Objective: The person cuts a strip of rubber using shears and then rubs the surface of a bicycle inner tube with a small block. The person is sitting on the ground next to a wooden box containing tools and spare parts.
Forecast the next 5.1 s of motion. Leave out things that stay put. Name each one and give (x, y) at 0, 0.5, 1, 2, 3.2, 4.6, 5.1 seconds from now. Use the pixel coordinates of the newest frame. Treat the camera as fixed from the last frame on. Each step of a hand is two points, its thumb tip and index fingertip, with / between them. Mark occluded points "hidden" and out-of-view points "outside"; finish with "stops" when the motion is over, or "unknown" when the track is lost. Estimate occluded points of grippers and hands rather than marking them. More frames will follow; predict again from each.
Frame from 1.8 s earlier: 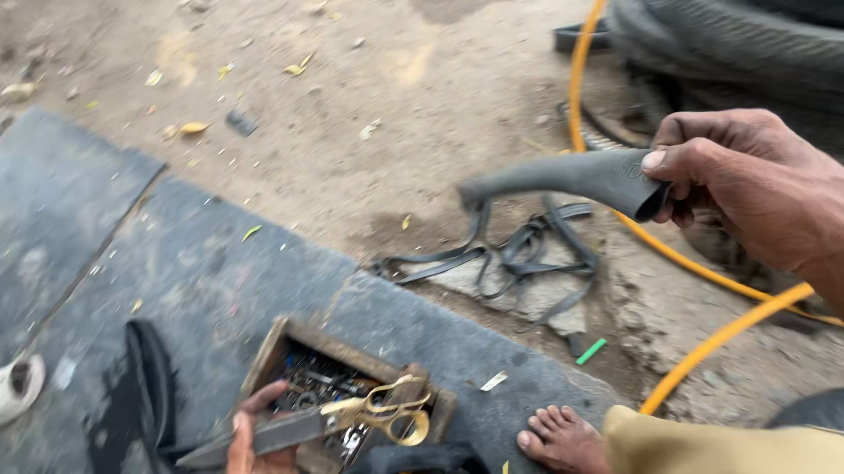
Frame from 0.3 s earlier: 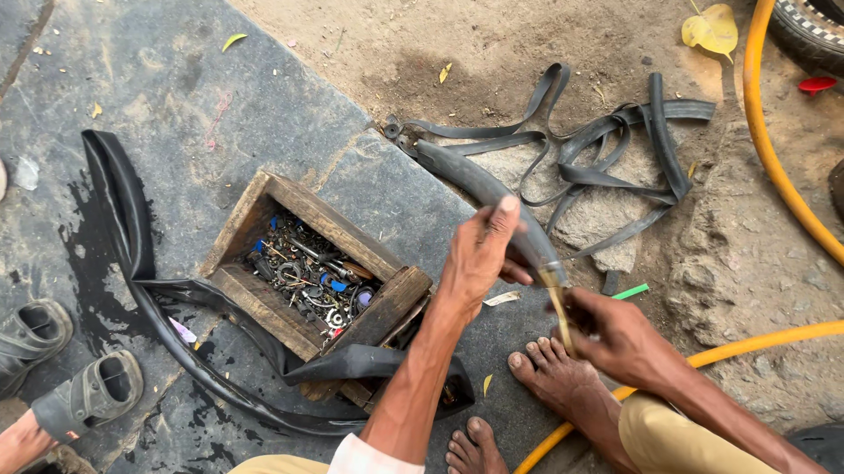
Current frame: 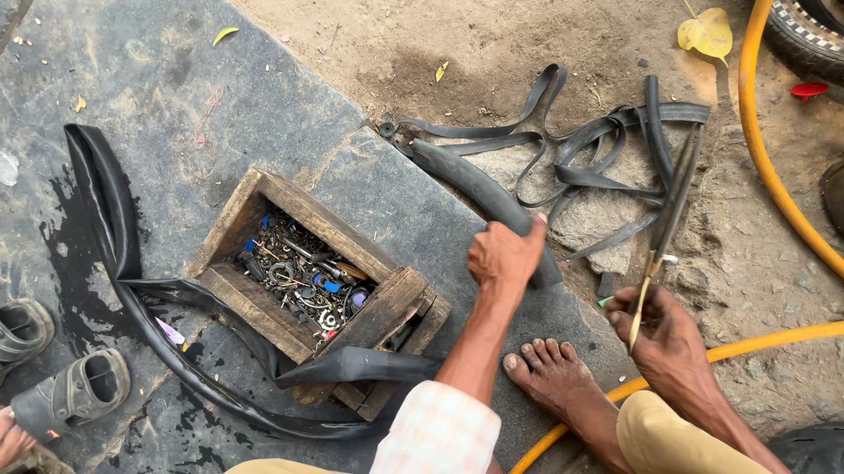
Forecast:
large shears with brass handles: (655, 261) (619, 279) (532, 321) (514, 321) (499, 350) (534, 286) (527, 281)
grey rubber tube piece: (488, 198) (489, 190) (462, 236) (459, 294) (369, 242) (472, 297) (456, 314)
left hand: (541, 220)/(515, 248) (471, 221)/(495, 203) (459, 262)/(468, 261) (464, 270)/(467, 279) (317, 226)/(359, 215) (445, 265)/(450, 269) (423, 288)/(432, 295)
right hand: (612, 317)/(618, 297) (588, 341)/(597, 340) (551, 374)/(542, 375) (518, 365)/(535, 386) (537, 393)/(534, 394) (541, 324)/(551, 363) (509, 345)/(515, 328)

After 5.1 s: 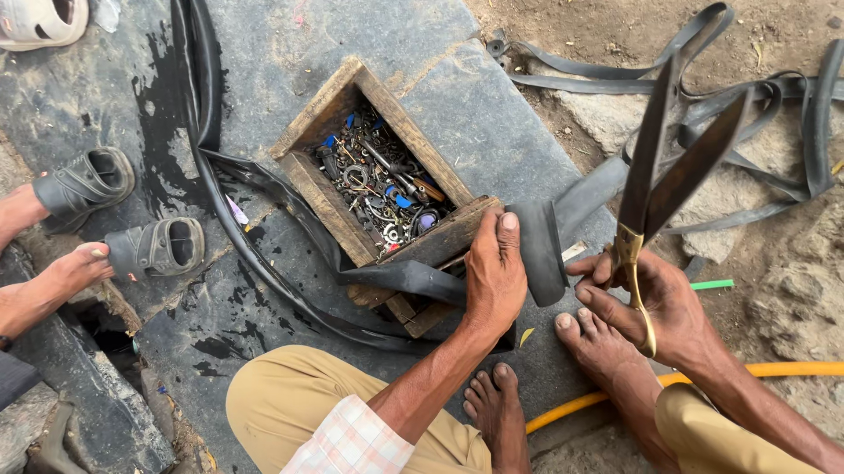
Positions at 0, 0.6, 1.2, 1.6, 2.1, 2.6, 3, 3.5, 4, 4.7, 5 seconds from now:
large shears with brass handles: (630, 234) (660, 219) (675, 216) (690, 217) (660, 240) (648, 245) (572, 296) (569, 266) (571, 262) (568, 261) (574, 253)
grey rubber tube piece: (538, 250) (587, 265) (587, 259) (575, 250) (590, 281) (556, 211) (448, 134) (505, 163) (520, 170) (514, 162) (534, 173)
left hand: (512, 214)/(514, 225) (537, 224)/(571, 231) (568, 250)/(584, 256) (565, 272)/(561, 232) (532, 234)/(569, 272) (540, 238)/(543, 230) (465, 154)/(462, 147) (520, 191)/(518, 191) (538, 199)/(533, 224) (530, 191)/(534, 210) (542, 205)/(546, 219)
right hand: (587, 296)/(599, 280) (602, 286)/(616, 280) (619, 277)/(633, 268) (619, 277)/(635, 270) (619, 293)/(629, 279) (617, 301)/(636, 284) (590, 352)/(593, 359) (573, 320)/(577, 341) (584, 308)/(581, 335) (578, 307)/(573, 332) (582, 299)/(582, 327)

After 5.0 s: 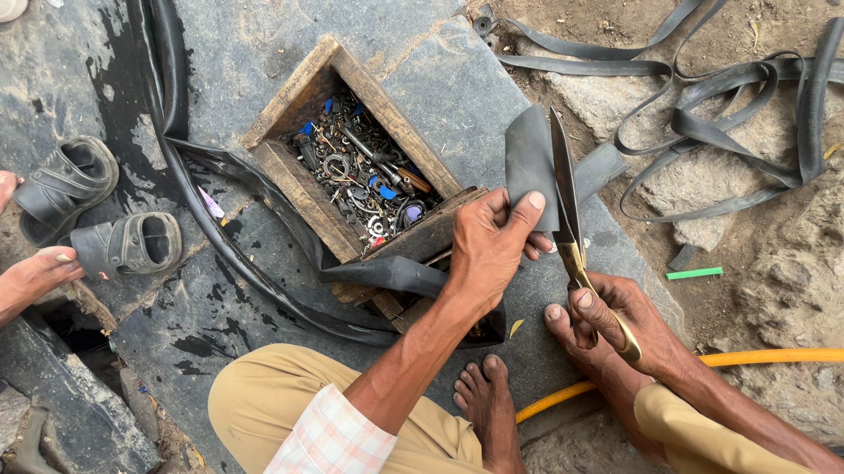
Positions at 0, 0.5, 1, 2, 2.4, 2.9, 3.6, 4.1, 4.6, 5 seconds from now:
large shears with brass handles: (570, 246) (564, 255) (564, 256) (564, 263) (560, 269) (557, 267) (558, 262) (562, 259) (561, 266) (557, 268)
grey rubber tube piece: (530, 165) (531, 148) (542, 182) (526, 202) (497, 181) (506, 190) (518, 204) (526, 216) (495, 184) (504, 202)
left hand: (538, 199)/(542, 213) (510, 178)/(514, 187) (516, 188)/(523, 196) (515, 198)/(519, 202) (497, 172)/(494, 178) (505, 183)/(506, 188) (519, 194)/(518, 200) (528, 204)/(526, 214) (501, 181)/(502, 185) (511, 198)/(510, 208)
right hand: (578, 295)/(576, 320) (579, 309)/(577, 330) (574, 314)/(578, 332) (573, 314)/(580, 335) (572, 325)/(578, 337) (571, 319)/(576, 337) (571, 314)/(575, 335) (577, 310)/(584, 332) (571, 318)/(577, 335) (569, 326)/(583, 336)

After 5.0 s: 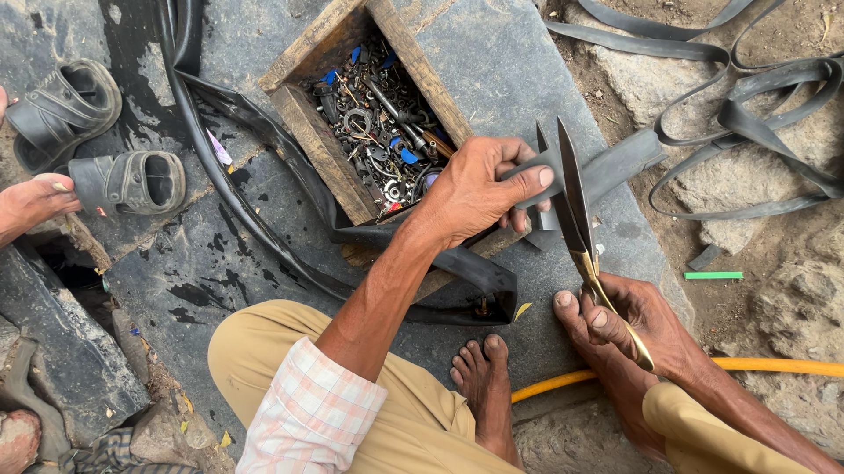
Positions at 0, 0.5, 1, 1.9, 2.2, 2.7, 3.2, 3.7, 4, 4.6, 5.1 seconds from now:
large shears with brass handles: (580, 254) (582, 252) (582, 251) (581, 255) (580, 256) (578, 253) (580, 247) (590, 244) (599, 240) (583, 249) (582, 247)
grey rubber tube piece: (538, 178) (540, 183) (538, 183) (529, 163) (535, 168) (539, 173) (551, 190) (543, 168) (540, 175) (539, 164) (544, 173)
left hand: (547, 174)/(542, 185) (550, 179)/(543, 191) (545, 168)/(546, 184) (535, 162)/(535, 165) (539, 165)/(536, 172) (546, 170)/(543, 178) (553, 178)/(552, 192) (546, 164)/(550, 172) (545, 174)/(532, 162) (545, 164)/(548, 171) (548, 174)/(550, 179)
right hand: (588, 315)/(596, 326) (578, 310)/(591, 315) (577, 305)/(587, 319) (584, 309)/(588, 326) (588, 315)/(589, 324) (577, 307)/(587, 323) (584, 297)/(586, 319) (591, 295)/(591, 319) (597, 295)/(595, 318) (583, 307)/(589, 318) (584, 300)/(590, 317)

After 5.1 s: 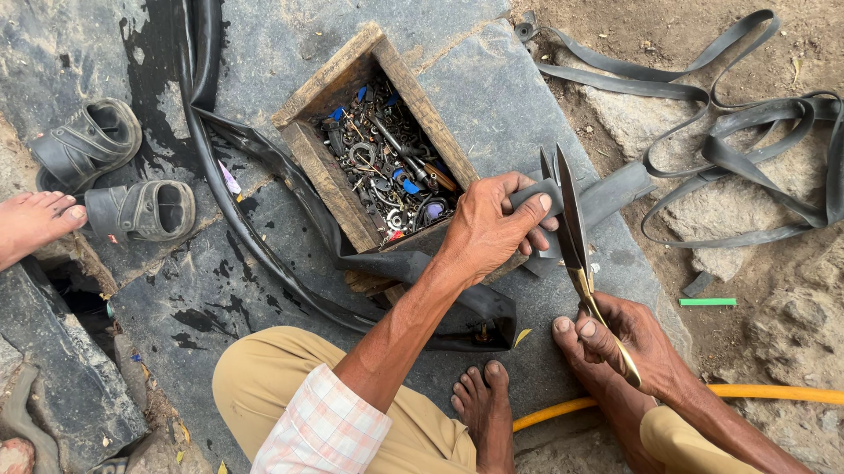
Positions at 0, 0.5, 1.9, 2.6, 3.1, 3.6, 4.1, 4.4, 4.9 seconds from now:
large shears with brass handles: (578, 270) (578, 272) (579, 279) (577, 274) (574, 274) (574, 273) (608, 252) (598, 256) (579, 269)
grey rubber tube piece: (539, 199) (533, 195) (541, 200) (543, 205) (540, 204) (542, 216) (558, 196) (545, 189) (540, 178)
left hand: (543, 200)/(546, 205) (540, 189)/(547, 200) (540, 199)/(547, 203) (543, 203)/(546, 207) (538, 194)/(541, 204) (545, 203)/(546, 217) (550, 196)/(549, 191) (545, 190)/(557, 183) (536, 181)/(537, 179)
right hand: (581, 320)/(588, 338) (580, 322)/(584, 339) (585, 334)/(589, 346) (583, 324)/(584, 344) (579, 325)/(583, 344) (575, 318)/(582, 345) (603, 301)/(600, 326) (595, 309)/(593, 329) (585, 325)/(589, 336)

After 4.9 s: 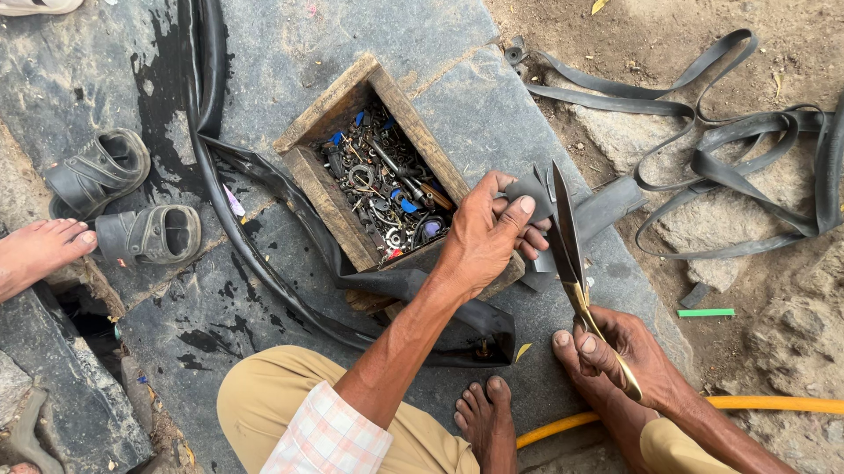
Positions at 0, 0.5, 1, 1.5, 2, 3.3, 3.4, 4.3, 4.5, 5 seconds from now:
large shears with brass handles: (574, 284) (576, 281) (574, 281) (572, 283) (573, 281) (617, 280) (616, 281) (622, 285) (620, 285) (630, 277)
grey rubber tube piece: (530, 198) (539, 206) (538, 206) (531, 206) (539, 218) (541, 245) (543, 245) (546, 246) (546, 246) (553, 243)
left hand: (526, 201)/(528, 199) (541, 209)/(542, 208) (539, 207)/(541, 209) (538, 201)/(537, 212) (548, 212)/(546, 221) (570, 245)/(560, 254) (572, 247)/(566, 248) (569, 252)/(570, 248) (567, 254)/(569, 249) (568, 238)/(565, 236)
right hand: (581, 340)/(587, 351) (573, 334)/(583, 349) (579, 328)/(580, 349) (574, 334)/(579, 349) (572, 327)/(577, 348) (599, 332)/(650, 311) (602, 329)/(651, 314) (608, 341)/(656, 312) (609, 342)/(652, 312) (611, 332)/(655, 328)

